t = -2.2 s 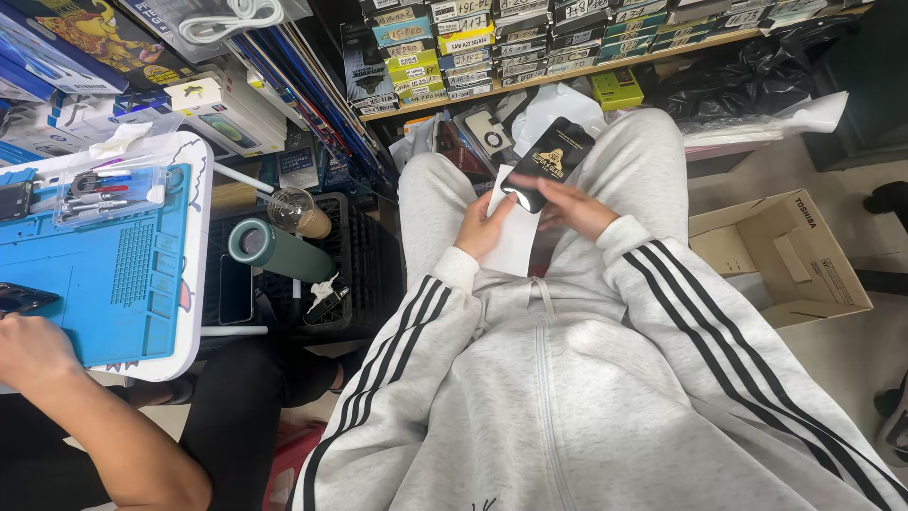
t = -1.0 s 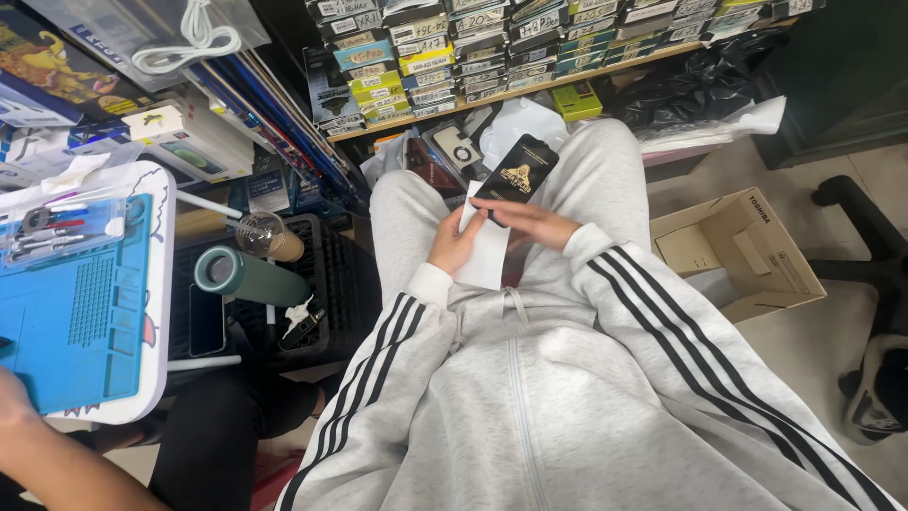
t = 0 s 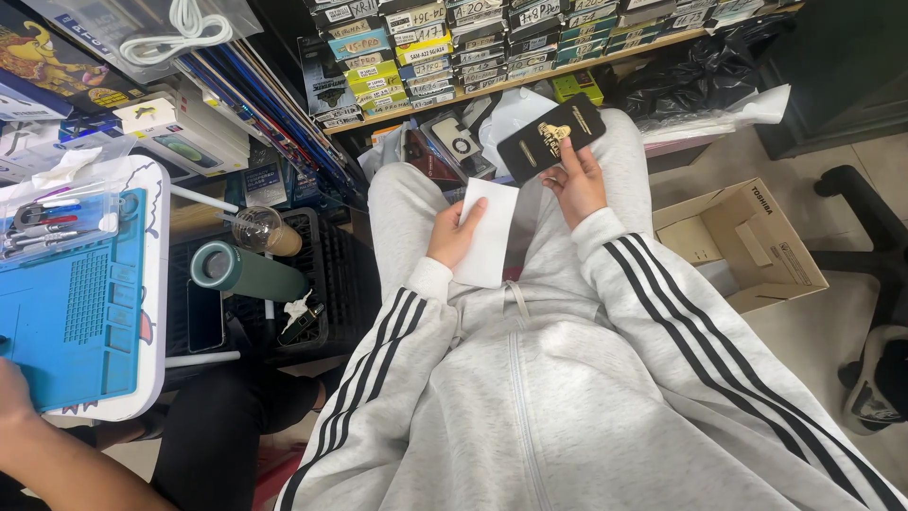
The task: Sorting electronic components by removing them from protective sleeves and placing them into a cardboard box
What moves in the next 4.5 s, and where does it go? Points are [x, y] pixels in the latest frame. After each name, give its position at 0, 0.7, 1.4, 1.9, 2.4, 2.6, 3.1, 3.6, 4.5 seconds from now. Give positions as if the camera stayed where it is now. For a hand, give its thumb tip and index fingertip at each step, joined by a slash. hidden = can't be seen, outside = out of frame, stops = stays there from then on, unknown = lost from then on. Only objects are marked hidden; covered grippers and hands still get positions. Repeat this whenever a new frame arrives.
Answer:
black screen protector with gold logo: [550, 139] [524, 150] [520, 164] [520, 161] [509, 166] [504, 167] hidden hidden hidden
white protective sleeve: [485, 234] [487, 236] [492, 237] [490, 234] [489, 234] [486, 233] [484, 227] [452, 211] [436, 209]
left hand: [488, 200]/[487, 213] [490, 199]/[493, 209] [502, 204]/[501, 214] [501, 206]/[496, 216] [500, 204]/[496, 217] [497, 203]/[493, 215] [488, 194]/[488, 201] [457, 184]/[455, 182] [433, 174]/[433, 185]
right hand: [564, 138]/[558, 144] [534, 154]/[525, 159] [537, 153]/[539, 129] [538, 151]/[543, 124] [526, 160]/[524, 138] [521, 165]/[515, 143] [506, 179]/[494, 170] [638, 108]/[623, 105] [672, 277]/[714, 281]

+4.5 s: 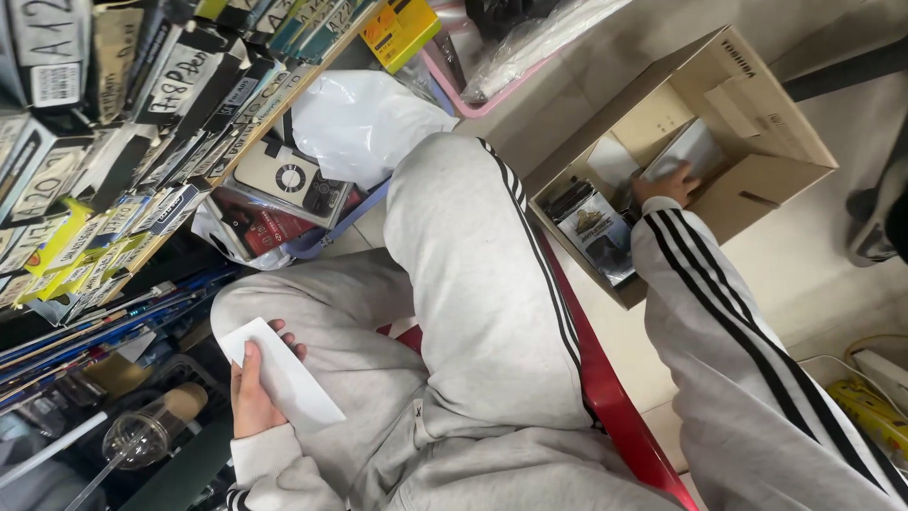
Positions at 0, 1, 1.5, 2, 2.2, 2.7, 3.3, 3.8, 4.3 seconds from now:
white protective sleeve: [284, 375] [289, 371] [295, 373] [318, 391] [282, 377] [263, 398] [225, 398] [240, 388] [246, 382]
stack of white sleeves: [684, 156] [657, 155] [647, 149] [776, 110] [621, 179] [379, 328] [294, 362] [288, 363] [270, 369]
left hand: [249, 341]/[266, 326] [258, 339]/[274, 322] [261, 331]/[287, 314] [261, 377]/[324, 309] [252, 375]/[296, 312] [331, 437]/[267, 348] [227, 400]/[192, 337] [206, 386]/[229, 335] [191, 377]/[238, 324]
right hand: [630, 178]/[683, 163] [666, 171]/[677, 160] [648, 157]/[665, 159] [810, 156]/[814, 151] [609, 250]/[621, 250] [306, 357]/[342, 385] [332, 324]/[340, 318] [300, 358]/[301, 343] [661, 185]/[664, 184]

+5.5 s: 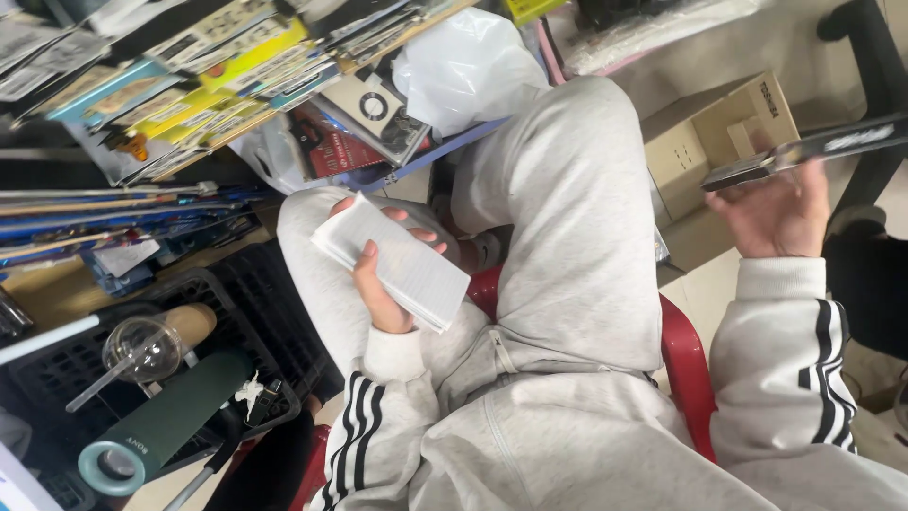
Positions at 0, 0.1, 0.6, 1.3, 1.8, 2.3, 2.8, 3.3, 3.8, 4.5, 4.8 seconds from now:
white protective sleeve: [393, 261] [388, 267] [267, 312] [292, 282] hidden hidden hidden hidden hidden hidden hidden
stack of white sleeves: [390, 265] [386, 272] [267, 318] [292, 287] hidden hidden hidden hidden hidden hidden hidden
anti-static screen protector box: [802, 153] [797, 95] [430, 205] [419, 217] [440, 187] [427, 203] [429, 214] [439, 204] [442, 218] [451, 210] [429, 214]
left hand: [374, 244]/[356, 204] [368, 250]/[350, 209] [193, 345]/[227, 269] [260, 286]/[218, 268] [333, 261]/[296, 197] [360, 248]/[328, 199] [352, 243]/[339, 197] [365, 239]/[359, 197] [352, 232]/[370, 230] [357, 229]/[356, 219] [332, 241]/[348, 202]
right hand: [814, 155]/[764, 141] [798, 121]/[760, 96] [444, 225]/[454, 228] [440, 220]/[430, 252] [469, 198]/[437, 220] [455, 219]/[426, 242] [418, 244]/[391, 264] [436, 226]/[404, 250] [418, 262]/[414, 220] [446, 240]/[444, 196] [429, 229]/[400, 226]

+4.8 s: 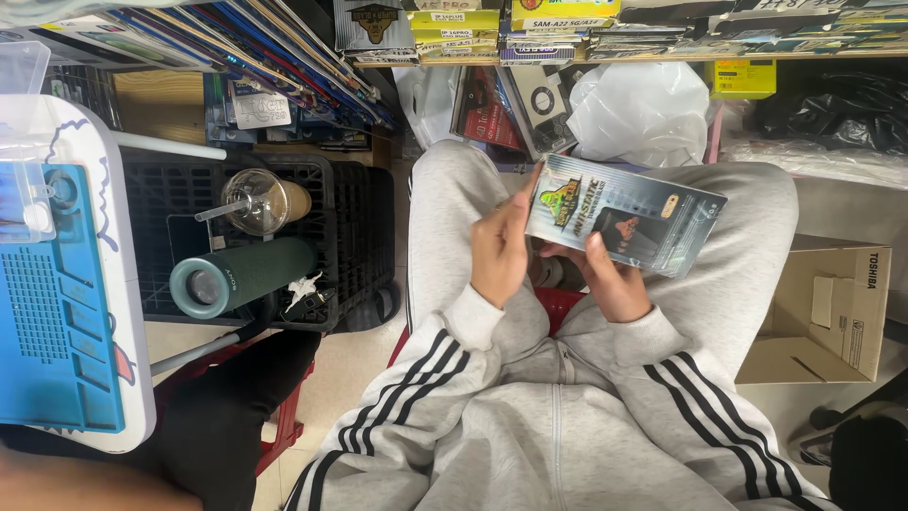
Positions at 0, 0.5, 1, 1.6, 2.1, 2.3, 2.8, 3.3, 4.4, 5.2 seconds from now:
anti-static screen protector box: [624, 216] [630, 199] [602, 216] [334, 141] [342, 63] [351, 49] outside outside [391, 31] hidden
anti-static screen protector box: hidden hidden hidden hidden hidden hidden hidden hidden [686, 322] [805, 319]
left hand: [520, 195]/[541, 171] [550, 233]/[569, 192] [550, 217]/[518, 168] [327, 191]/[283, 183] [345, 122]/[303, 108] [345, 120]/[316, 98] [356, 65]/[372, 87] [357, 35]/[384, 64] [529, 171]/[527, 172] [535, 172]/[524, 174]
right hand: [596, 228]/[559, 213] [642, 213]/[582, 225] [570, 237]/[550, 240] [534, 253]/[524, 239] [534, 254]/[521, 240] [533, 255]/[523, 237] [533, 256]/[523, 239] [534, 256]/[526, 240] [704, 311]/[715, 305] [827, 319]/[826, 323]

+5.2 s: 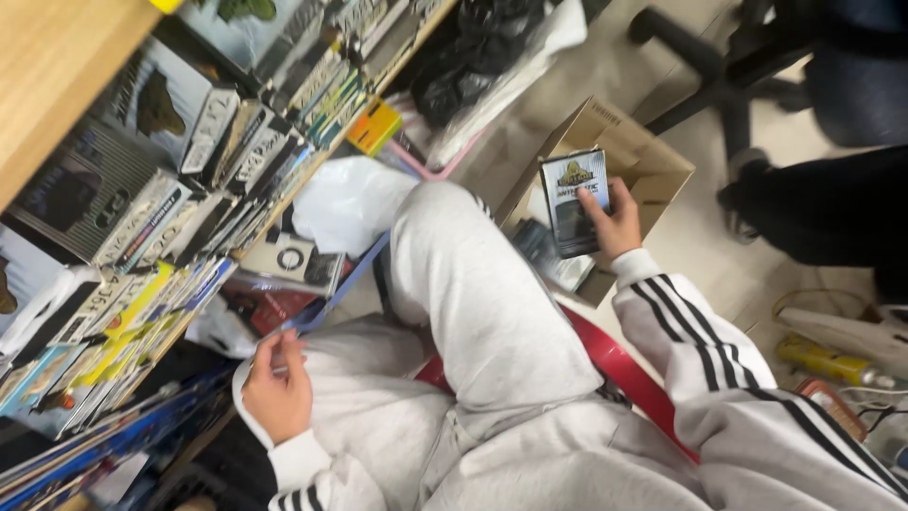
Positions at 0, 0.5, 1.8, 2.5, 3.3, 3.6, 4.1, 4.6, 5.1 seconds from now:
anti-static screen protector box: [577, 202] [391, 332] [403, 336] [413, 320] [403, 319] [407, 319] [393, 329] [419, 307] [567, 175]
bundle of white-sleeved screen protectors: hidden hidden hidden hidden [348, 333] [351, 331] [357, 339] [354, 337] [367, 342]
left hand: [288, 334]/[290, 336] [289, 378]/[309, 329] [405, 345]/[353, 333] [361, 320]/[359, 319] [349, 331]/[352, 319] [362, 326]/[365, 317] [364, 326]/[349, 317] [336, 339]/[322, 335] [350, 340]/[331, 337]
right hand: [582, 192]/[590, 190] [384, 328]/[385, 303] [383, 330]/[393, 299] [430, 326]/[381, 305] [452, 335]/[371, 302] [454, 339]/[374, 304] [468, 328]/[375, 288] [496, 310]/[412, 260] [570, 222]/[589, 147]

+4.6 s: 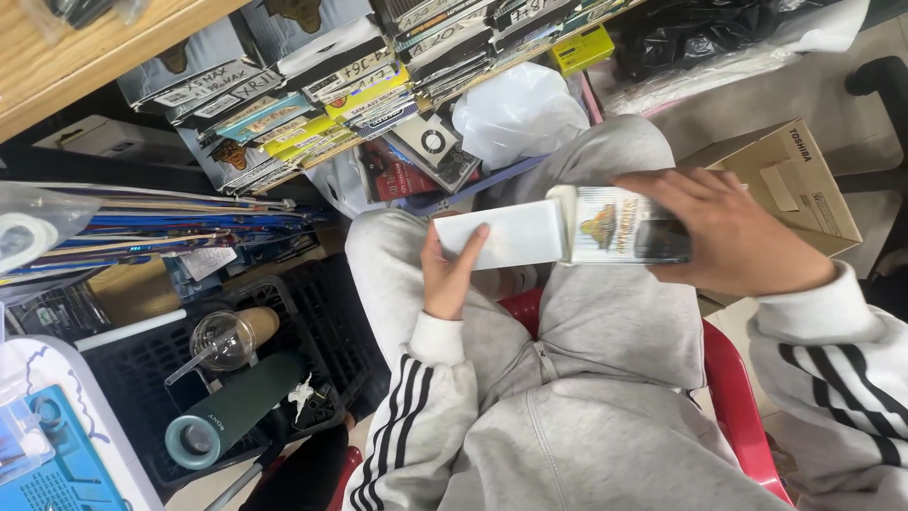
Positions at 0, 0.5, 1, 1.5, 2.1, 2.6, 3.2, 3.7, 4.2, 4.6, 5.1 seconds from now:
anti-static screen protector box: [627, 226] [829, 170] [815, 216] [770, 217] [745, 199] [741, 167] [733, 160] stops
bundle of white-sleeved screen protectors: [498, 236] [506, 246] [507, 251] [511, 247] [495, 252] [498, 252] [500, 255] [497, 253] [507, 279] [475, 284] [482, 285]
left hand: [485, 229]/[467, 220] [494, 236]/[474, 226] [498, 240]/[481, 230] [515, 238]/[492, 224] [490, 241]/[470, 233] [493, 241]/[474, 233] [493, 244]/[474, 237] [488, 241]/[467, 232] [485, 253]/[466, 234] [453, 282]/[425, 254] [487, 286]/[471, 262]
right hand: [658, 271]/[611, 186] [765, 225]/[851, 155] [765, 223]/[847, 217] [725, 223]/[804, 217] [705, 194]/[769, 201] [702, 177]/[758, 161] [704, 171]/[740, 160] [707, 189]/[746, 182] [665, 162]/[653, 150] [477, 284]/[478, 280] [493, 257]/[498, 239]

